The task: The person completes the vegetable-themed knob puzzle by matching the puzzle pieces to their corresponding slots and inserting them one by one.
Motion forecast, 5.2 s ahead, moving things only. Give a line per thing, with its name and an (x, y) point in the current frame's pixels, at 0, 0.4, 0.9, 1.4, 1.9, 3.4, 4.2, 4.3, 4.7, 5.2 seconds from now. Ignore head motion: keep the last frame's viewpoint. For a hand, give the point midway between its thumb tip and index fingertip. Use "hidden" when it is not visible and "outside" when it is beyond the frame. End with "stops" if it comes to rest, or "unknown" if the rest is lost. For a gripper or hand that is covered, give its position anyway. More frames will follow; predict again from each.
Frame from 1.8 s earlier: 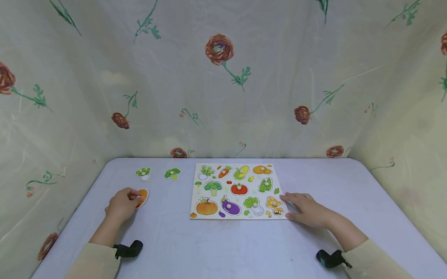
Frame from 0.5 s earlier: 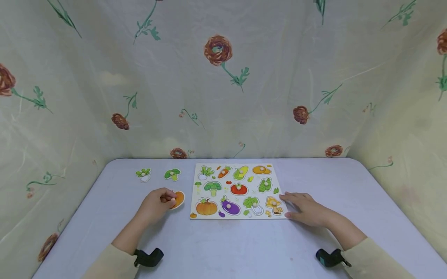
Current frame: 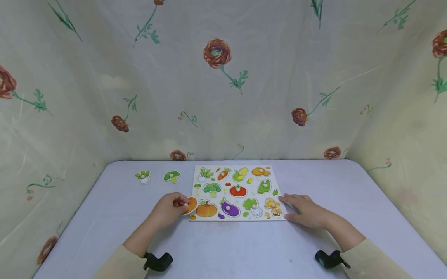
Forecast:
orange pumpkin puzzle piece: (187, 206) (198, 209) (205, 210) stops
left hand: (200, 201) (209, 204) (216, 204) (218, 205) (218, 205) (218, 205) (205, 188) (202, 184) (192, 174) (187, 172)

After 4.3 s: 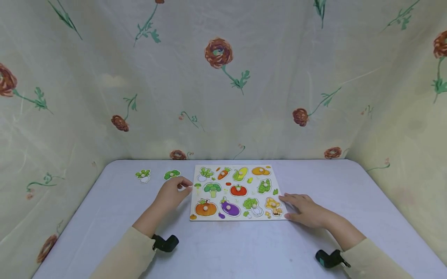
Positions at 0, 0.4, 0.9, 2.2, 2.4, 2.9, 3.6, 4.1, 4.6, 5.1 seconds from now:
green broccoli puzzle piece: (172, 175) (172, 175) (172, 175) (173, 177) (173, 177) (172, 181) (178, 185) (188, 186) (201, 185) (209, 186)
left hand: (203, 184) (192, 174) (188, 172) (186, 172) (186, 173) (185, 176) (190, 180) (200, 180) (211, 180) (219, 180)

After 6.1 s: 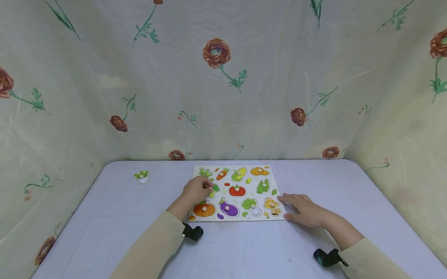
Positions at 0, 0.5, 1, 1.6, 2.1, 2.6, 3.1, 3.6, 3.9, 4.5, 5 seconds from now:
left hand: (222, 185) (222, 185) (222, 184) (207, 178) (190, 172) (171, 168) (161, 167) (157, 170) (157, 172) (158, 174) (160, 176)

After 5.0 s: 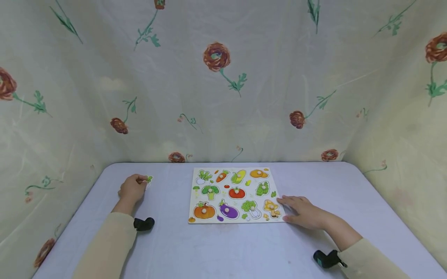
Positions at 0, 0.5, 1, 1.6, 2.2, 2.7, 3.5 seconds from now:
white radish puzzle piece with green leaves: (145, 181) (151, 181) (161, 178) (176, 176) (195, 176) (205, 177) (204, 176)
left hand: (159, 178) (163, 178) (173, 175) (188, 174) (205, 174) (213, 173) (214, 173)

